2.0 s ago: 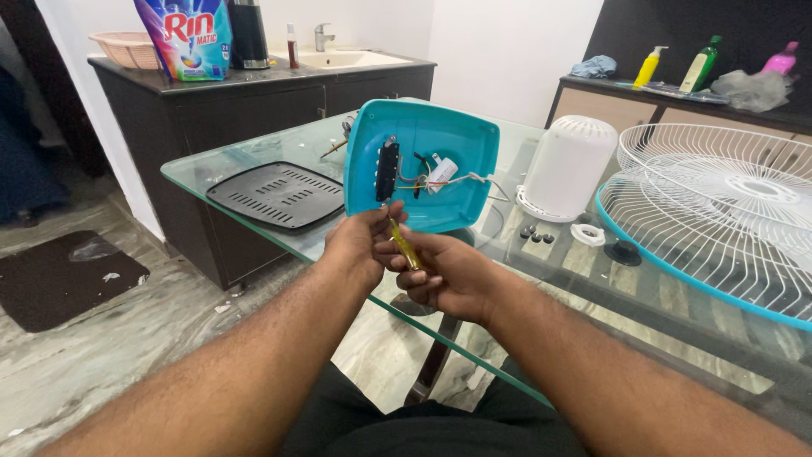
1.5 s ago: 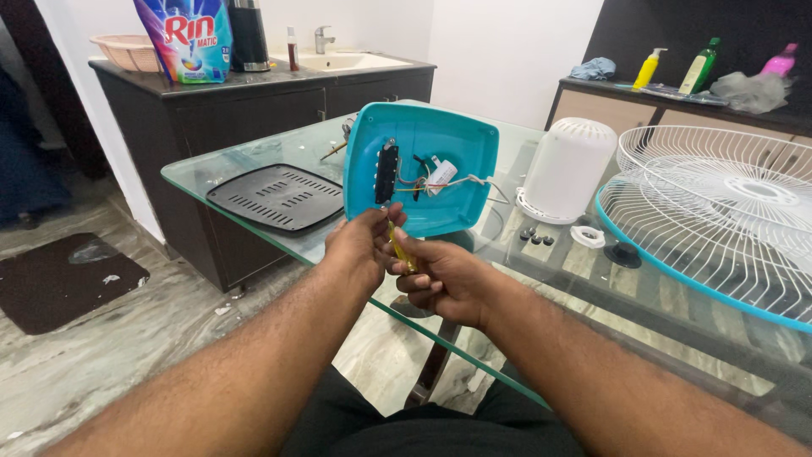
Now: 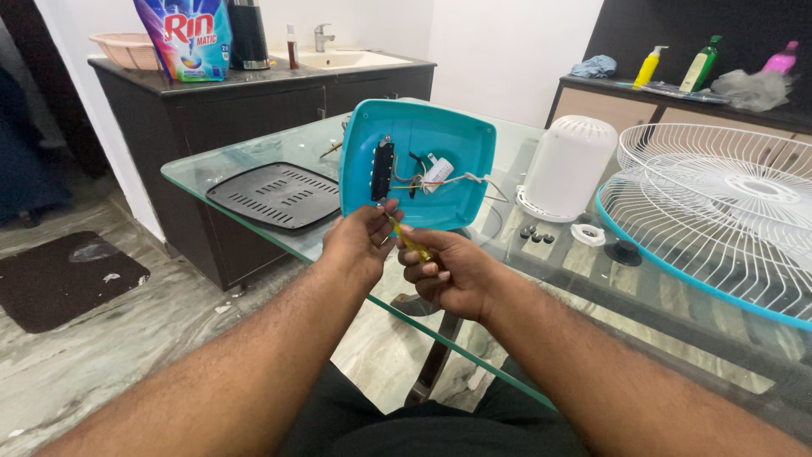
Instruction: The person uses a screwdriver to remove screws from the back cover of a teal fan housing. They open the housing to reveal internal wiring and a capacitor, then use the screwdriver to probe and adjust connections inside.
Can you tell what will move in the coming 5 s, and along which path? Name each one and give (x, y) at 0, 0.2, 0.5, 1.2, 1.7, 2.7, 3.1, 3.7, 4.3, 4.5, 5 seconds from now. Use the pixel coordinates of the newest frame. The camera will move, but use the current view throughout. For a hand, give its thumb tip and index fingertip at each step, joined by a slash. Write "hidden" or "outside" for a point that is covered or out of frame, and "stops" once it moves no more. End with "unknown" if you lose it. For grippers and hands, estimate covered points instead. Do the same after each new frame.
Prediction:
yellow-handled screwdriver: (405, 236) (405, 238) (400, 237) (401, 240) (401, 243) (402, 242) (406, 238) (403, 238) (426, 229) (425, 205) (399, 192)
right hand: (407, 224)/(405, 238) (411, 229)/(393, 243) (401, 239)/(392, 246) (404, 224)/(390, 247) (407, 231)/(384, 252) (410, 226)/(388, 250) (410, 221)/(404, 243) (407, 232)/(395, 246) (415, 224)/(413, 228) (401, 222)/(406, 216) (391, 212)/(386, 201)

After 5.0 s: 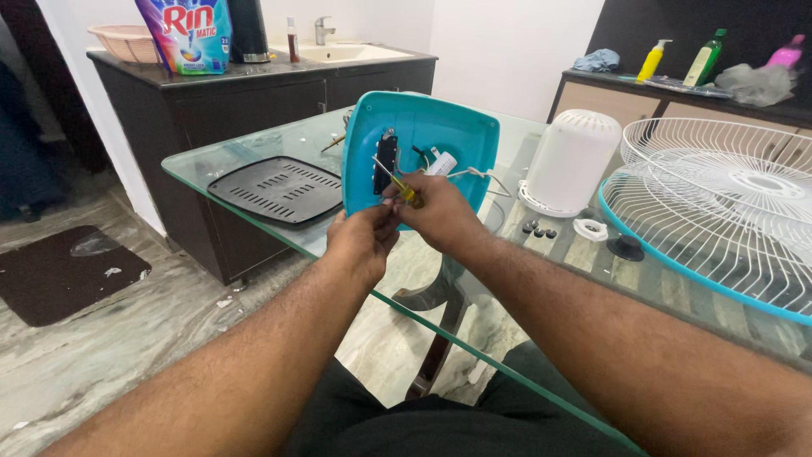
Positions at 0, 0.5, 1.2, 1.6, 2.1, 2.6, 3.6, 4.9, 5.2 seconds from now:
yellow-handled screwdriver: (400, 187) (412, 184) (569, 207) (568, 215) (565, 191) (435, 191) (415, 216) (430, 210) (422, 203)
left hand: (387, 205)/(373, 199) (390, 206)/(378, 198) (367, 204)/(371, 199) (368, 203)/(373, 198) (368, 204)/(373, 200) (373, 199)/(372, 199) (366, 163)/(349, 146) (396, 162)/(395, 95) (397, 160)/(392, 94)
right hand: (392, 207)/(387, 196) (402, 203)/(404, 200) (557, 222)/(568, 224) (557, 232)/(568, 232) (545, 195)/(546, 205) (431, 206)/(426, 200) (409, 226)/(415, 224) (427, 219)/(425, 224) (425, 194)/(406, 210)

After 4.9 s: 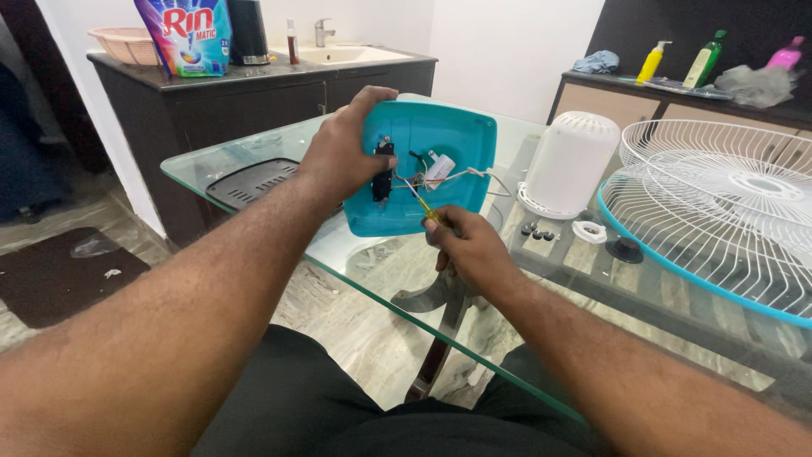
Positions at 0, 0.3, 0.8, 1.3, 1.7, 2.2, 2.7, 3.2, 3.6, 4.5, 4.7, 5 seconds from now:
yellow-handled screwdriver: (429, 212) (421, 206) (413, 180) (416, 179) (417, 176) (419, 161) (418, 150) (422, 141) (414, 146) (424, 147) (412, 147) (420, 148)
left hand: (395, 165)/(394, 98) (396, 163)/(391, 97) (396, 155)/(393, 100) (397, 148)/(395, 100) stops
right hand: (426, 221)/(424, 227) (424, 196)/(405, 212) (418, 165)/(392, 186) (424, 165)/(396, 184) (424, 162)/(397, 180) (429, 151)/(402, 172) (414, 158)/(425, 154) (400, 121)/(407, 133) (412, 128)/(433, 164) (403, 141)/(434, 155) (408, 131)/(434, 163) (404, 148)/(430, 147)

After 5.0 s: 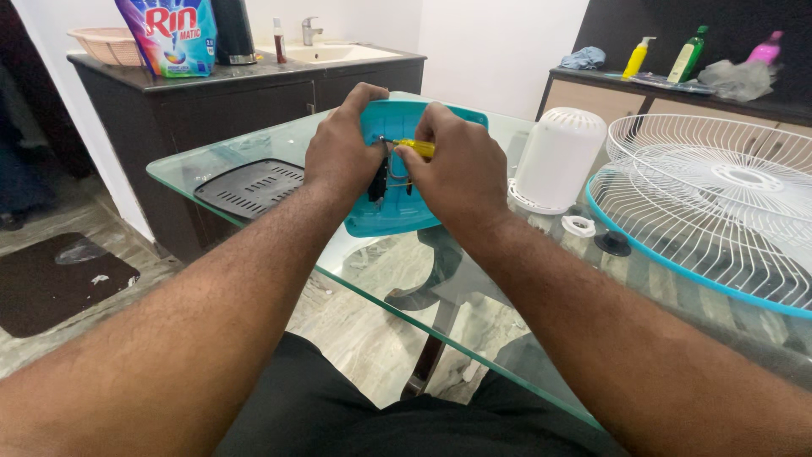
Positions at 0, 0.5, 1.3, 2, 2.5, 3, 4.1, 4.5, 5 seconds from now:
yellow-handled screwdriver: (412, 146) (417, 149) (408, 148) (416, 151) (420, 154) (421, 150) (417, 155) (417, 154) (407, 122)
right hand: (395, 146)/(422, 146) (398, 139)/(422, 154) (392, 150)/(416, 145) (389, 146)/(424, 162) (392, 145)/(422, 155) (390, 143)/(418, 148) (410, 157)/(408, 148) (415, 160)/(420, 150) (386, 139)/(397, 138)

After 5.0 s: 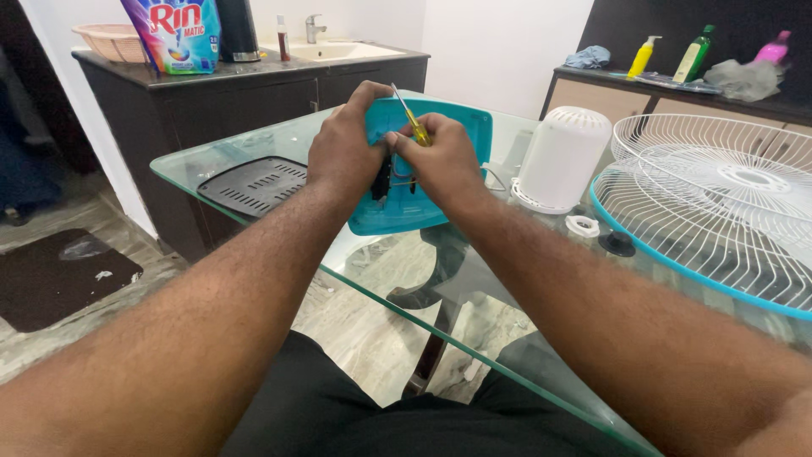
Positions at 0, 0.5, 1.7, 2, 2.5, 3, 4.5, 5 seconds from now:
yellow-handled screwdriver: (412, 121) (403, 117) (439, 151) (542, 193) (572, 215) (569, 219) (593, 212) (574, 222)
right hand: (391, 138)/(402, 137) (391, 135)/(399, 140) (433, 165)/(443, 161) (529, 206)/(535, 201) (564, 233)/(567, 229) (562, 241)/(564, 235) (578, 231)/(594, 226) (572, 239)/(586, 232)

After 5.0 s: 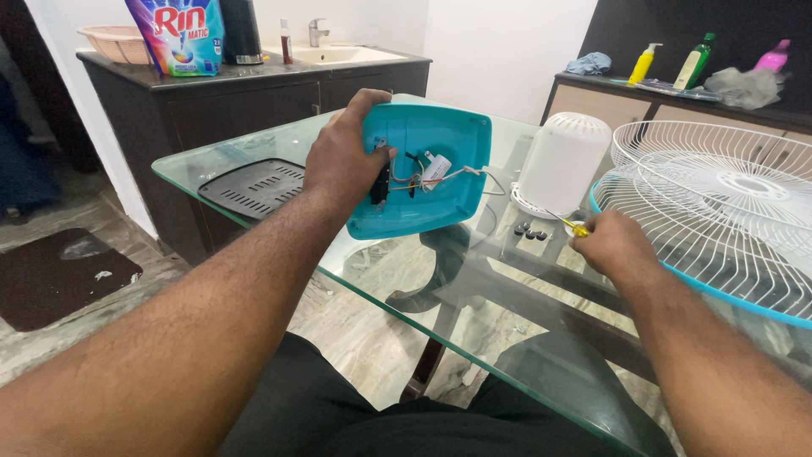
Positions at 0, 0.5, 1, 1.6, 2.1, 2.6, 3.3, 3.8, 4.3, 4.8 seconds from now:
yellow-handled screwdriver: (574, 227) (567, 225) (563, 227) (562, 221) (517, 204) (475, 223) (465, 233) (468, 228) (462, 182) (455, 181)
left hand: (394, 152)/(386, 101) (394, 153)/(386, 102) (394, 153)/(386, 101) (394, 152)/(386, 100) (392, 153)/(389, 100) (391, 148)/(391, 90) (376, 134)/(405, 81) (403, 155)/(436, 133) (416, 166)/(427, 149) (417, 159)/(427, 151)
right hand: (571, 245)/(585, 238) (565, 240)/(579, 232) (566, 243)/(572, 227) (562, 236)/(566, 228) (499, 207)/(503, 225) (465, 232)/(477, 235) (459, 245)/(473, 249) (469, 240)/(476, 236) (467, 192)/(458, 199) (468, 185)/(455, 187)

